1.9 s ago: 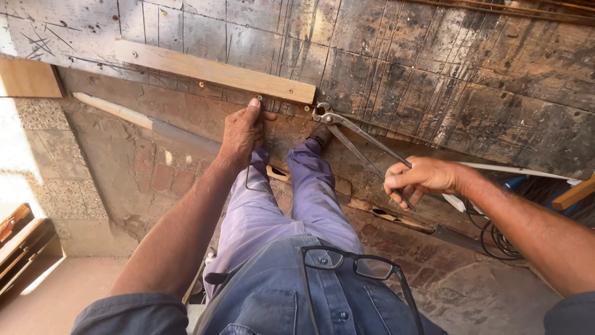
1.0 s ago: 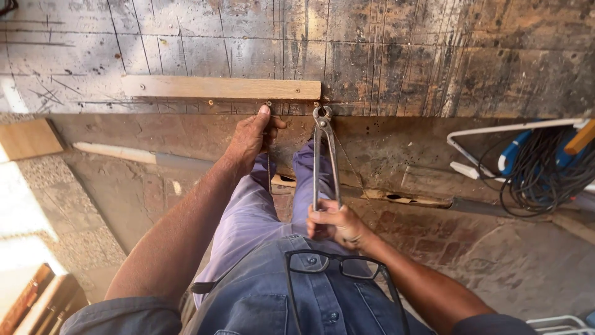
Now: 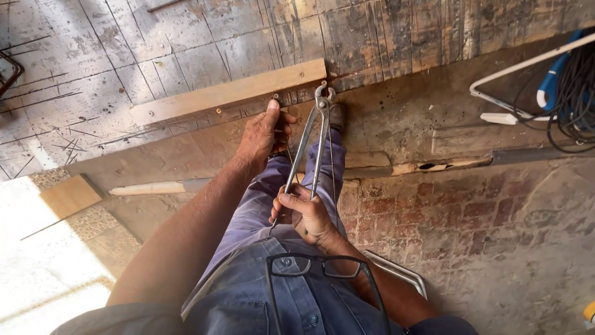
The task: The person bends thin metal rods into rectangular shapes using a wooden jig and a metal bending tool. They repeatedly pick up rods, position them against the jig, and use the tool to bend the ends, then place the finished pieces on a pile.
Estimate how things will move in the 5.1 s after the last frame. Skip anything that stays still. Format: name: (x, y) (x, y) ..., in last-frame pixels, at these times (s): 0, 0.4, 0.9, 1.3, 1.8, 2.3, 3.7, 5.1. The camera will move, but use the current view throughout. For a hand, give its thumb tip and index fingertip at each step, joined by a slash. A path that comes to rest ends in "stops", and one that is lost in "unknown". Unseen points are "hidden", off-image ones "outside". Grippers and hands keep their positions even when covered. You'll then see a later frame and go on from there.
long-handled steel pincers: (310, 151) (326, 159) (369, 143) (397, 126) (416, 73) (333, 51) (405, 106) (378, 124)
thin metal rod bent into a rectangle: (316, 85) (316, 85) (315, 82) (306, 136) (308, 140) (281, 130) (285, 126) (284, 126)
left hand: (275, 101)/(293, 120) (274, 102)/(293, 122) (286, 113)/(293, 121) (289, 104)/(297, 113) (248, 110)/(266, 99) (221, 126)/(239, 149) (215, 113)/(246, 145) (216, 117)/(247, 143)
right hand: (280, 194)/(279, 195) (317, 209)/(302, 199) (345, 185)/(349, 183) (378, 185)/(379, 171) (406, 175)/(406, 155) (370, 105)/(373, 94) (446, 122)/(421, 121) (410, 169)/(409, 177)

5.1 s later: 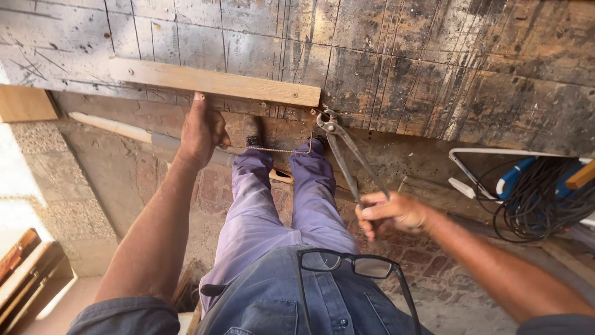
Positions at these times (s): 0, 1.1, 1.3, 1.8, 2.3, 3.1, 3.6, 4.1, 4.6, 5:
long-handled steel pincers: (350, 162) (282, 163) (281, 162) (282, 164) (324, 182) (352, 112) (341, 105) (336, 56) (341, 46) (336, 41)
thin metal rod bent into a rectangle: (262, 130) (260, 129) (260, 128) (260, 130) (264, 125) (251, 113) (278, 173) (286, 152) stops
left hand: (198, 95)/(221, 131) (197, 91)/(222, 131) (198, 92)/(223, 130) (198, 91)/(225, 129) (195, 90)/(223, 127) (188, 108)/(195, 120) (204, 180)/(234, 169) (273, 115)/(280, 126) (267, 110)/(273, 124) (264, 109)/(271, 127)
right hand: (360, 215)/(358, 220) (238, 192)/(233, 194) (236, 189)/(231, 191) (241, 191)/(234, 189) (292, 221)/(288, 212) (307, 169)/(317, 154) (345, 205)/(345, 186) (345, 129)/(349, 117) (342, 115)/(345, 101) (339, 111)/(343, 100)

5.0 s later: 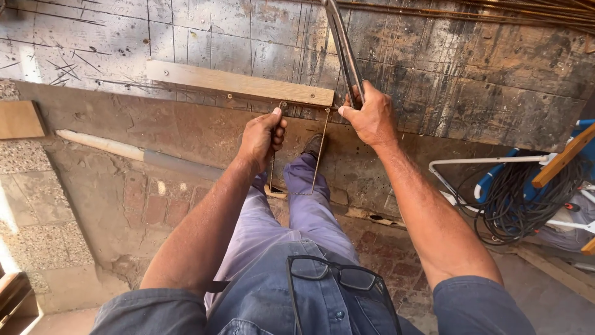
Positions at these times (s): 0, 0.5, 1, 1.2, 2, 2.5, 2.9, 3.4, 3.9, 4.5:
long-handled steel pincers: (344, 51) (352, 56) (384, 150) (376, 156) (379, 147) (347, 168) (309, 172) (294, 159) (285, 149) (355, 195)
left hand: (280, 110)/(286, 126) (281, 110)/(287, 126) (280, 111)/(285, 127) (279, 112)/(285, 128) (276, 113)/(281, 128) (280, 112)/(287, 129) (282, 111)/(290, 129) (283, 109)/(291, 131) (286, 110)/(285, 129) (278, 186)/(278, 187)
right hand: (347, 111)/(350, 101) (352, 114)/(358, 107) (406, 174)/(392, 166) (406, 174)/(389, 172) (406, 157)/(400, 182) (349, 214)/(346, 219) (279, 204)/(276, 210) (252, 181)/(248, 186) (236, 164)/(233, 168) (349, 230)/(346, 224)

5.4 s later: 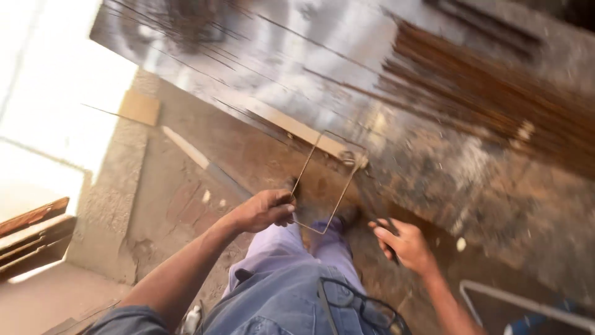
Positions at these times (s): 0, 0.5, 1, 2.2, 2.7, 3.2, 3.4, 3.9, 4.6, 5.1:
long-handled steel pincers: (374, 207) (430, 217) hidden (382, 202) (385, 207) (422, 205) (435, 208) (410, 202) (384, 203) (390, 226)
thin metal rod bent into a rectangle: (324, 182) (157, 17) outside hidden hidden hidden hidden hidden hidden hidden
thin rusty metal rod: hidden hidden hidden (489, 123) (460, 120) (373, 150) (344, 154) (289, 147) (265, 132) (260, 113)
left hand: (291, 205)/(290, 211) (161, 60)/(170, 65) (169, 15)/(164, 32) (371, 100)/(373, 95) (338, 80)/(319, 83) (257, 86)/(231, 84) (234, 89)/(208, 89) (200, 88)/(183, 92) (195, 88)/(179, 77) (310, 150)/(310, 124)
right hand: (378, 228)/(375, 232) (422, 248)/(417, 244) unknown

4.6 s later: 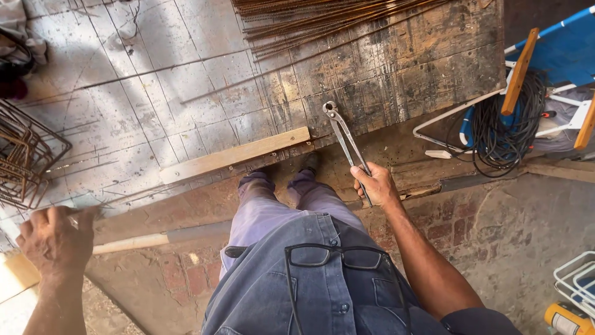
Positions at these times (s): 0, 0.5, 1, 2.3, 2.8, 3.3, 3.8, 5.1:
long-handled steel pincers: (348, 149) (366, 161) (370, 161) (342, 165) (302, 194) (287, 188) (303, 196) (332, 126)
thin rusty metal rod: (200, 179) (190, 177) (192, 179) (182, 183) (173, 186) (175, 185) (170, 184) (235, 129)
left hand: (95, 209)/(67, 215) (259, 163)/(239, 144) (253, 161)/(237, 151) (251, 161)/(237, 149) (249, 161)/(237, 150) (250, 160)/(238, 148) (251, 159)/(239, 147) (248, 142)/(265, 138)
right hand: (354, 169)/(355, 177) (384, 179)/(383, 188) (395, 174)/(388, 174) (367, 194)/(363, 192) (284, 230)/(284, 230) (257, 217)/(258, 219) (294, 220)/(286, 225) (331, 171)/(333, 165)

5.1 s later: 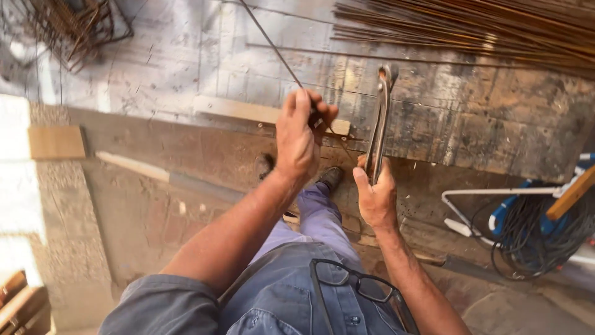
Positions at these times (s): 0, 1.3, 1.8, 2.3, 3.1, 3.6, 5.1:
long-handled steel pincers: (379, 126) (395, 110) (411, 116) (396, 175) (386, 171) (366, 186) (309, 181)
thin rusty metal rod: (290, 73) (358, 141) (362, 141) (367, 143) (363, 145) (352, 151) (338, 158)
left hand: (296, 91)/(313, 97) (254, 131)/(257, 137) (258, 129)/(263, 142) stops
right hand: (357, 169)/(361, 166) (401, 151)/(403, 146) (409, 155)/(413, 151) (419, 190)/(402, 188) (407, 195)/(411, 205) (366, 228)/(369, 229) (272, 197)/(273, 198)

